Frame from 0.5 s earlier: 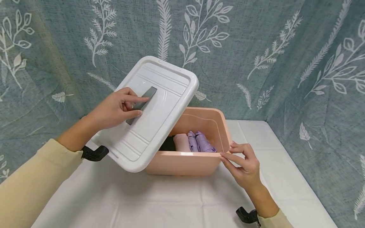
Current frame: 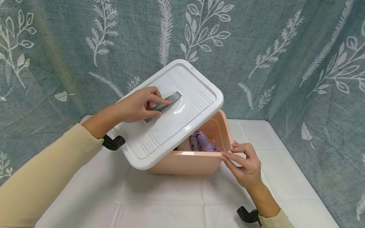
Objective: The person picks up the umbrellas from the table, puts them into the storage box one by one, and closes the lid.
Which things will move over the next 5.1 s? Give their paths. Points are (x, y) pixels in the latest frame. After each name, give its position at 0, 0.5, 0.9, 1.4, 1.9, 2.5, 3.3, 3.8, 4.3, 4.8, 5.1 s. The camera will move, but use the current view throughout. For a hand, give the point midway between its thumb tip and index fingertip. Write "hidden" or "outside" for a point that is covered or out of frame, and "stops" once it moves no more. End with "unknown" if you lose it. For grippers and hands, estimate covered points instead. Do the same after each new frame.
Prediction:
white box lid with gray handle: (164, 110) (177, 115) (180, 119) (183, 121) (185, 123) (184, 125) stops
left hand: (159, 109) (172, 115) (175, 118) (179, 122) (182, 124) (181, 126) (178, 127) (167, 117) (142, 114) (138, 119) (140, 119)
right hand: (214, 155) (215, 155) (217, 155) (221, 151) (219, 151) (217, 153) stops

